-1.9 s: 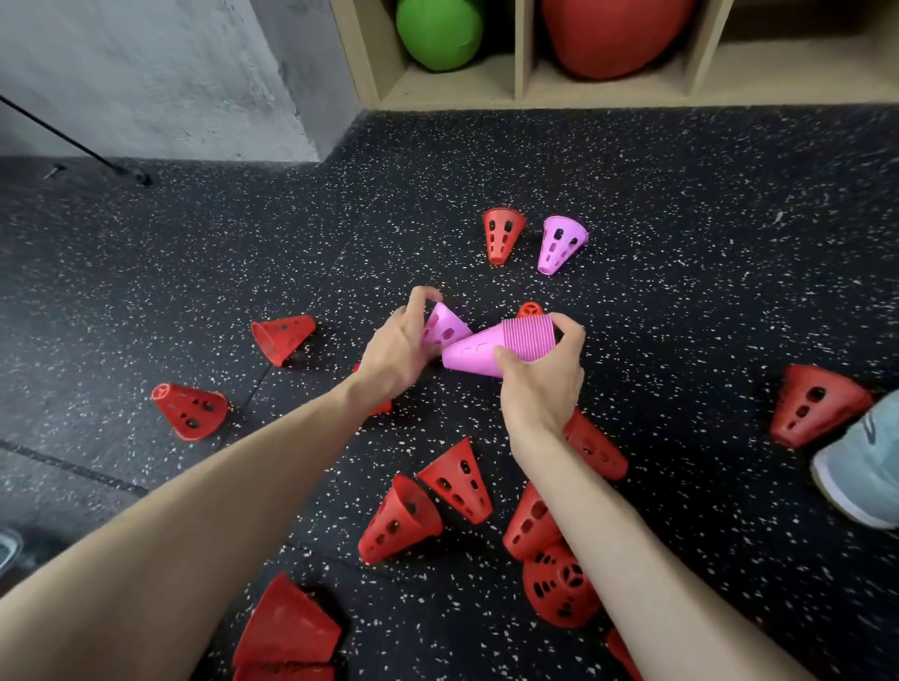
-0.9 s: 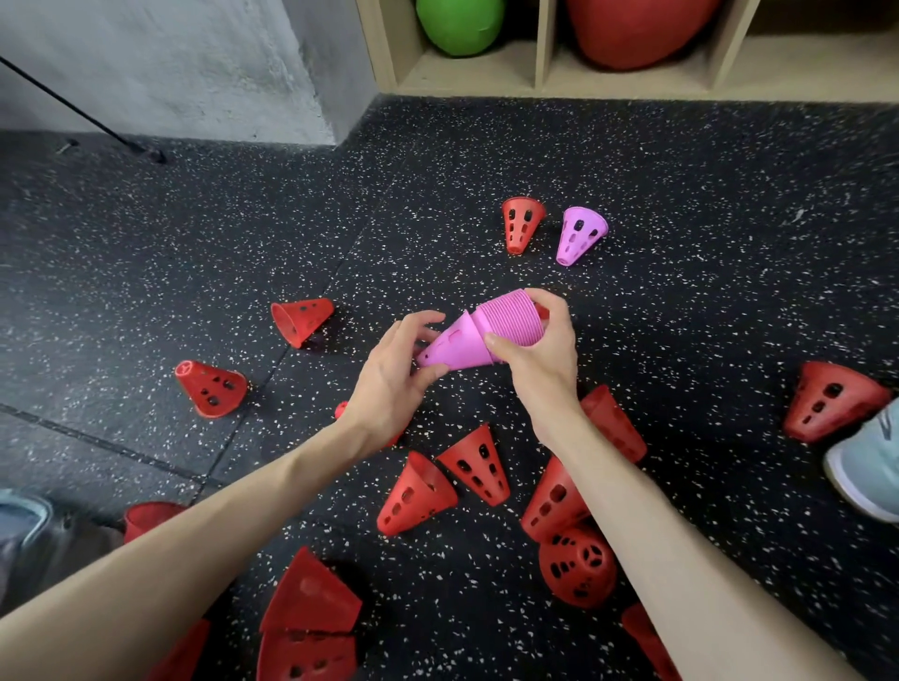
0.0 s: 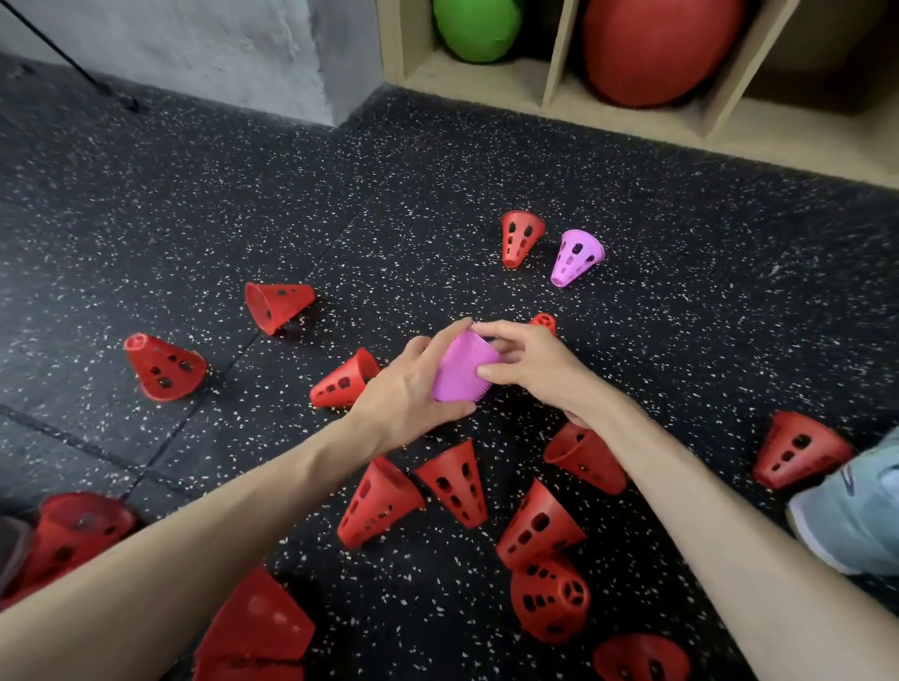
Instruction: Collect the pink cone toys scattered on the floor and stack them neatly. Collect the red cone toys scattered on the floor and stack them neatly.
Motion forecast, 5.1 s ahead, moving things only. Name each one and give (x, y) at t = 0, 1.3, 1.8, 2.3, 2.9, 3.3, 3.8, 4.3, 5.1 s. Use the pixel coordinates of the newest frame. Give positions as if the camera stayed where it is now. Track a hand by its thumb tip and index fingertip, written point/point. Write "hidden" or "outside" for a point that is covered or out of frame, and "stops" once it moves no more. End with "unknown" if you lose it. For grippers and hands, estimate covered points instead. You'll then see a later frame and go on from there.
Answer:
stack of pink cones: (462, 368) (463, 374) (373, 443) hidden hidden outside outside outside outside
pink perforated cone: (576, 256) (577, 290) (581, 199) hidden hidden hidden hidden hidden hidden
left hand: (474, 406)/(463, 314) (485, 406)/(462, 333) (437, 493)/(391, 248) unknown
right hand: (482, 375)/(467, 333) (592, 291)/(573, 267) (645, 201)/(652, 64) unknown

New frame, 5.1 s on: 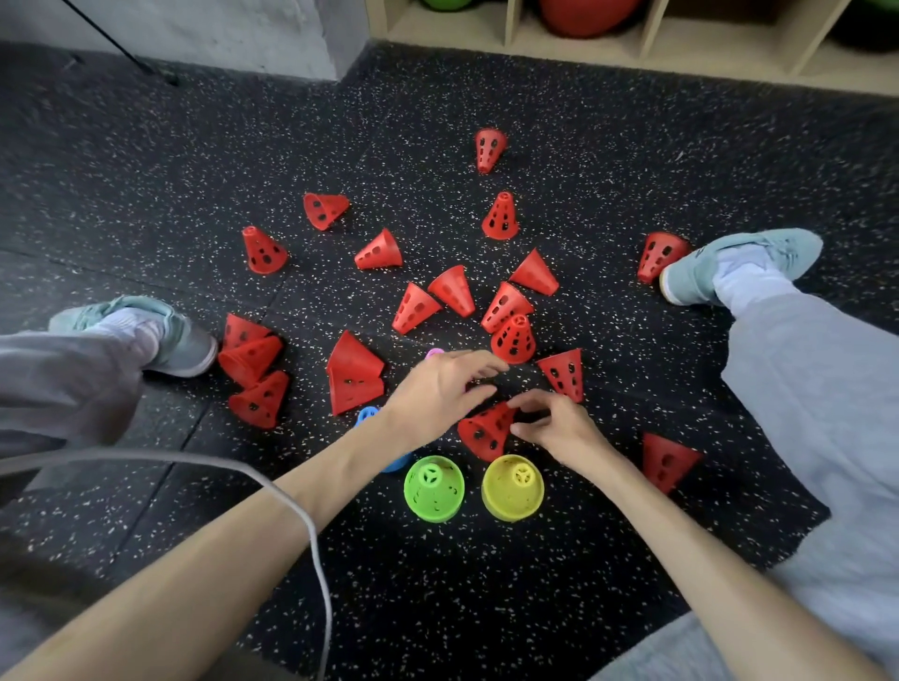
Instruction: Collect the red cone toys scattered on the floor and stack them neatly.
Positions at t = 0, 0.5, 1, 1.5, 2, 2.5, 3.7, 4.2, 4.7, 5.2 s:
red perforated cone: (486, 431) (494, 429) (519, 404) (551, 402) (548, 369) (549, 368) (527, 374) (522, 386) (539, 387) (542, 383)
red perforated cone: (667, 461) (667, 461) (667, 461) (654, 459) (589, 369) (578, 369) hidden hidden hidden hidden
red perforated cone: (563, 374) (563, 374) (563, 374) (563, 374) (563, 374) (563, 374) (563, 374) (563, 394) (567, 378) (576, 358)
left hand: (490, 388)/(503, 362) (511, 432)/(506, 388) (531, 413)/(532, 354) (565, 402)/(550, 367) (547, 369)/(517, 354) (553, 376)/(519, 356) (533, 385)/(518, 363) (526, 403)/(511, 381) (544, 406)/(536, 351) (548, 397)/(544, 355)
right hand: (510, 429)/(506, 409) (555, 419)/(552, 402) (636, 440)/(619, 412) (667, 445)/(636, 421) (604, 372)/(595, 341) (587, 370)/(577, 342) (580, 384)/(565, 344) (574, 379)/(564, 379) (576, 358)/(564, 358) (580, 336)/(578, 343)

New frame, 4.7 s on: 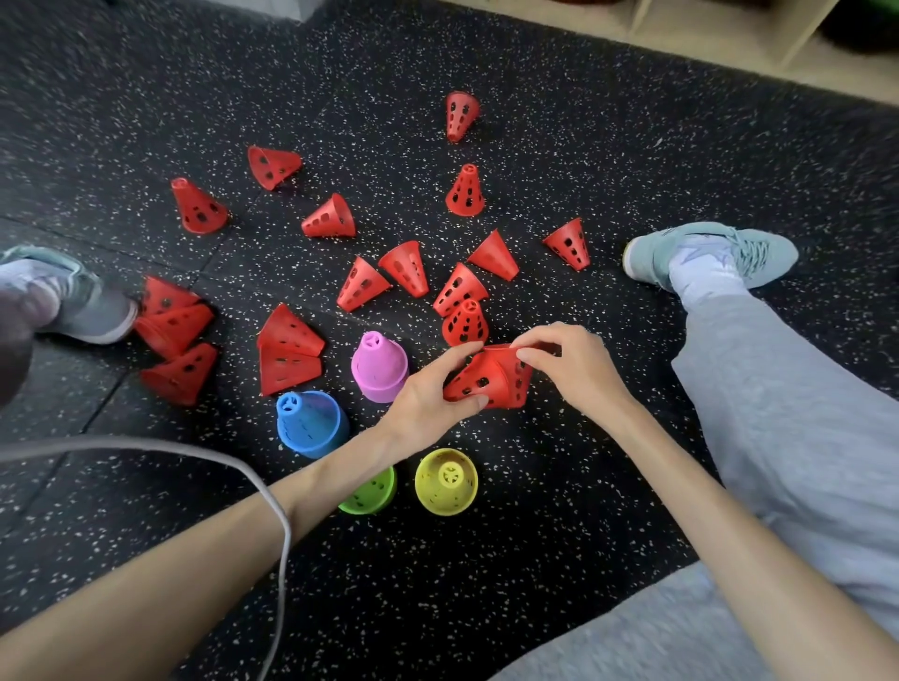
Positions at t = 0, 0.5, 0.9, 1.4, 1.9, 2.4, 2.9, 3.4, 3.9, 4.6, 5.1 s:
red perforated cone: (480, 379) (483, 376) (476, 353) (475, 336) (426, 312) (305, 331) (216, 202) (153, 223) (139, 271) (183, 305) (192, 312)
red perforated cone: (511, 371) (520, 351) (506, 339) hidden hidden hidden hidden hidden hidden hidden hidden
red perforated cone: (288, 330) (288, 330) (288, 330) (288, 330) (288, 330) (288, 330) (263, 323) (196, 303) (175, 313) hidden hidden
red perforated cone: (180, 375) (180, 375) (180, 375) (180, 375) (180, 375) (180, 375) hidden hidden hidden (192, 369) (206, 396)
left hand: (484, 400)/(480, 340) (487, 391)/(487, 346) (487, 371)/(479, 323) (484, 359)/(478, 309) (349, 263)/(355, 245) (274, 369)/(247, 339) (218, 312)/(223, 286) (151, 257)/(153, 246) (131, 251)/(141, 248) (187, 379)/(179, 332) (211, 388)/(192, 379)
right hand: (521, 351)/(508, 350) (525, 328)/(523, 335) (516, 332)/(507, 328) (501, 343)/(494, 325) (458, 314)/(453, 293) (340, 329)/(324, 311) (245, 192)/(225, 172) (183, 234)/(155, 217) (159, 266)/(131, 234) (217, 295)/(173, 275) (218, 299)/(188, 284)

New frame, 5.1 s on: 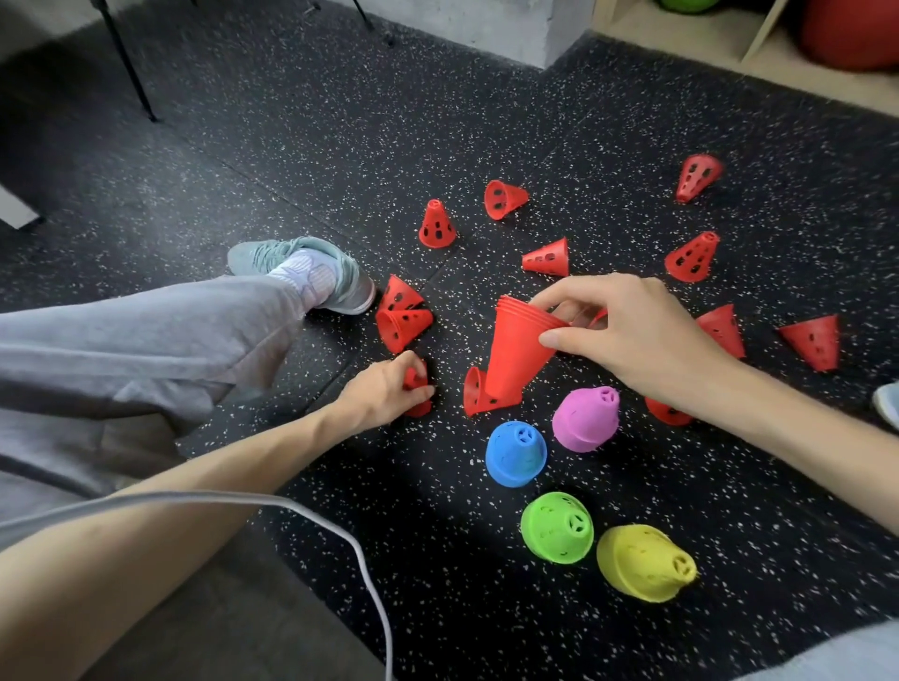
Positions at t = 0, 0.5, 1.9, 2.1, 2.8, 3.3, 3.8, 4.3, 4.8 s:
red perforated cone: (520, 345) (538, 327) (543, 288) (533, 296) (543, 334) (572, 283) (572, 298) (554, 328) (559, 334)
red perforated cone: (416, 393) (459, 301) (506, 303) (507, 308) hidden hidden hidden hidden hidden
red perforated cone: (486, 392) (486, 392) (486, 392) (486, 392) (494, 379) (531, 382) (572, 364) (574, 378) hidden
left hand: (433, 391)/(419, 378) (472, 302)/(445, 264) (532, 313)/(501, 284) (526, 319)/(512, 290) (482, 415)/(487, 391) (519, 364)/(522, 345) (552, 331)/(555, 321) (555, 310)/(556, 264) (524, 304)/(529, 282)
right hand: (543, 339)/(526, 322) (557, 323)/(547, 309) (566, 305)/(569, 288) (560, 314)/(568, 295) (563, 333)/(569, 319) (605, 285)/(600, 267) (604, 305)/(598, 287) (590, 318)/(576, 303) (578, 329)/(568, 311)

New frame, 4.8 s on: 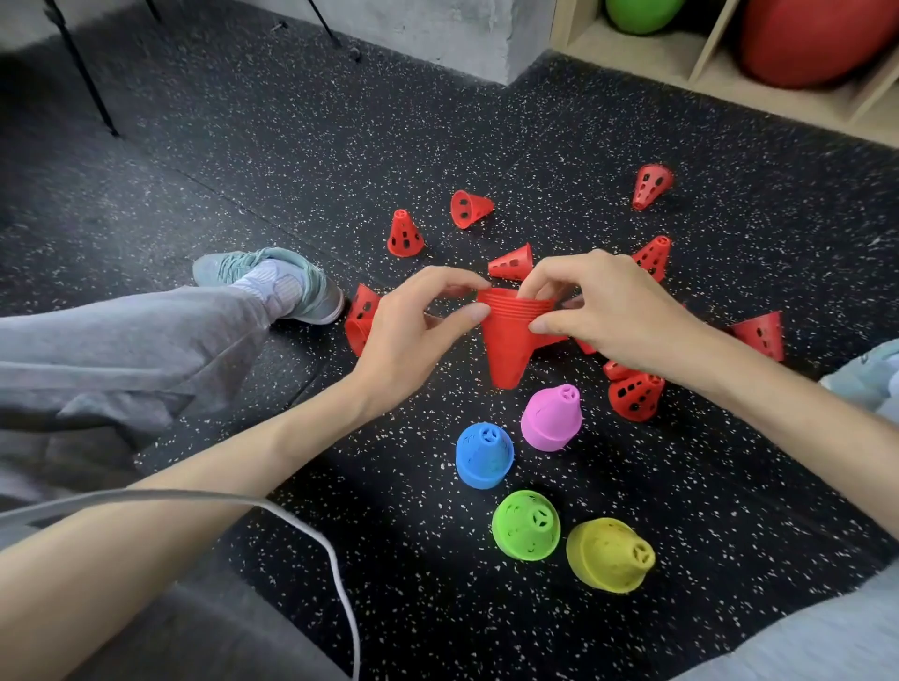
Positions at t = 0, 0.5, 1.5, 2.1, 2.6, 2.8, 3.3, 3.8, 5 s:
red perforated cone: (513, 333) (512, 336) (507, 327) (547, 274) (518, 306) (515, 308) (518, 327) (503, 331) (580, 215)
red perforated cone: (358, 334) (375, 332) (437, 339) (521, 352) (506, 339) (503, 341) hidden hidden hidden
red perforated cone: (364, 303) (364, 303) (364, 303) (364, 303) (364, 303) (364, 303) (364, 303) (362, 294) (537, 290)
left hand: (479, 305)/(483, 284) (388, 363)/(383, 331) (418, 330)/(428, 312) (505, 323)/(522, 316) (504, 297)/(521, 293) (500, 296)/(518, 291) (444, 298)/(442, 280) (384, 317)/(365, 285) (535, 320)/(510, 267)
right hand: (531, 327)/(519, 310) (527, 332)/(519, 312) (527, 321)/(516, 304) (563, 277)/(558, 259) (541, 294)/(537, 277) (526, 322)/(536, 282) (536, 327)/(535, 304) (514, 335)/(518, 310) (593, 224)/(605, 196)

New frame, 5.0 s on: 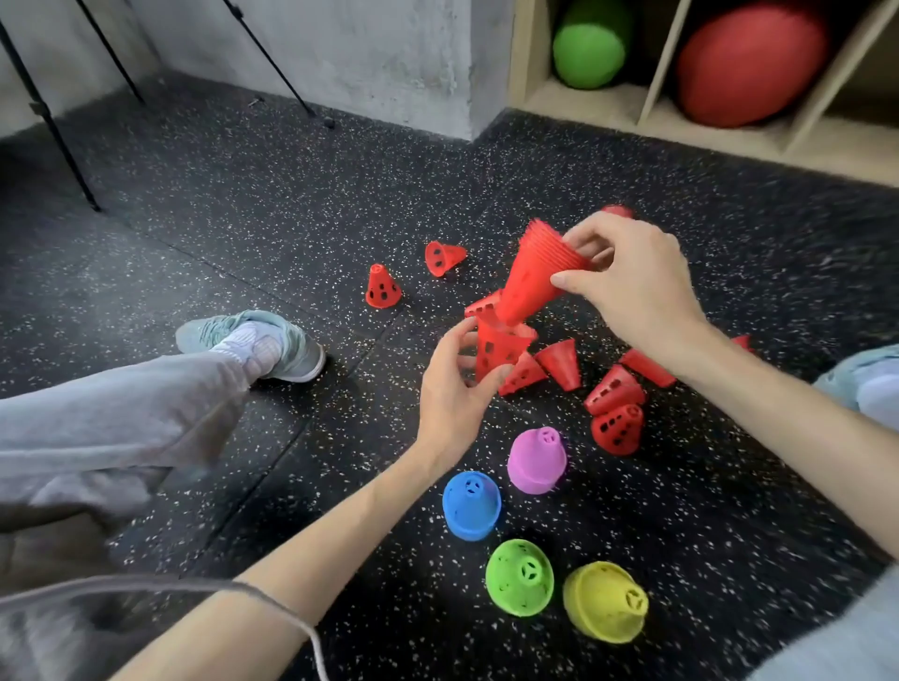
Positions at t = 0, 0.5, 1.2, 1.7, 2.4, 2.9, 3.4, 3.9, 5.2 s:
red perforated cone: (537, 271) (550, 331) (566, 379) (571, 380) (576, 390) (594, 406) (598, 404) (608, 401) (599, 404)
red perforated cone: (500, 347) (545, 366) hidden hidden hidden hidden hidden hidden hidden
red perforated cone: (614, 390) (614, 390) (614, 390) (616, 392) (644, 354) (624, 385) hidden hidden hidden
red perforated cone: (618, 428) (618, 428) (618, 428) (618, 428) (618, 428) (618, 428) (618, 428) (618, 428) (682, 394)
left hand: (508, 368)/(479, 319) (556, 364)/(518, 315) (588, 395)/(555, 324) (586, 402)/(559, 335) (592, 420)/(550, 351) (600, 438)/(578, 386) (599, 436)/(600, 362) (612, 434)/(603, 373) (604, 435)/(588, 373)
right hand: (549, 279)/(557, 253) (568, 326)/(559, 304) (601, 340)/(580, 334) (635, 408)/(621, 381) (675, 350)/(668, 326) (647, 394)/(631, 376) (636, 399)/(615, 388) (645, 389)/(625, 381) (688, 385)/(702, 380)

